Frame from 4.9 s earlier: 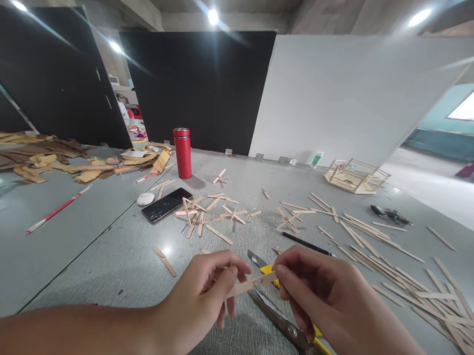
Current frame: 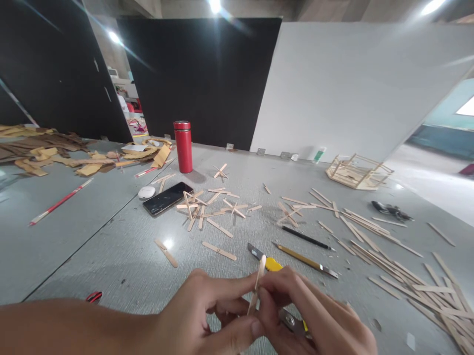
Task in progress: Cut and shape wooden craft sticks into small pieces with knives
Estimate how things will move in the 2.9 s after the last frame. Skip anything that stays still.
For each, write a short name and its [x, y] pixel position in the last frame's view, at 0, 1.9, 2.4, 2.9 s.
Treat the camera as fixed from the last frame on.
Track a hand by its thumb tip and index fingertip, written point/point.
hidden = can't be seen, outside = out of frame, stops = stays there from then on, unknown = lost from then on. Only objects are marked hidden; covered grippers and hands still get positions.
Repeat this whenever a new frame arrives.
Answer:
notched wooden craft stick: [257, 286] [244, 267] [232, 245] [241, 249]
slim gold craft knife: [305, 260] [305, 260] [305, 260] [290, 233]
left hand: [272, 321]/[280, 299] [256, 276]/[253, 287] [241, 248]/[238, 262] [242, 255]/[237, 268]
right hand: [270, 292]/[261, 300] [250, 280]/[259, 294] [296, 238]/[302, 253] [290, 225]/[280, 226]

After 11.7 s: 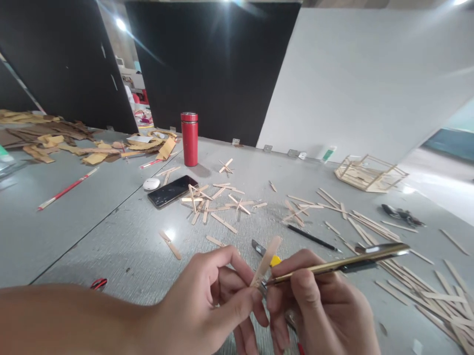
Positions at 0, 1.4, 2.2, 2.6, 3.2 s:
notched wooden craft stick: [258, 277] [260, 281] [260, 280] [261, 279] [260, 265]
slim gold craft knife: [337, 264] [375, 321] [325, 268] [318, 266] [389, 261]
left hand: [270, 288]/[255, 295] [271, 294]/[252, 308] [275, 295]/[255, 305] [273, 290]/[254, 302] [270, 271]/[262, 278]
right hand: [292, 257]/[275, 276] [291, 280]/[277, 285] [284, 259]/[275, 299] [284, 257]/[271, 295] [336, 230]/[313, 236]

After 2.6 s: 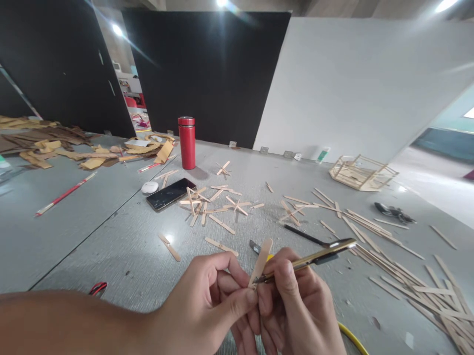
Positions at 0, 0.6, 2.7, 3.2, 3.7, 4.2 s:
notched wooden craft stick: [256, 276] [255, 262] [239, 294] [238, 286] [234, 286] [233, 286]
slim gold craft knife: [307, 261] [369, 253] [315, 314] [294, 305] [277, 300] [278, 303]
left hand: [266, 285]/[249, 298] [263, 267]/[256, 275] [238, 291]/[227, 300] [230, 335]/[232, 315] [220, 333]/[229, 313] [222, 330]/[228, 313]
right hand: [277, 254]/[266, 291] [322, 227]/[303, 234] [265, 287]/[267, 300] [249, 276]/[256, 309] [239, 266]/[244, 300] [241, 271]/[247, 305]

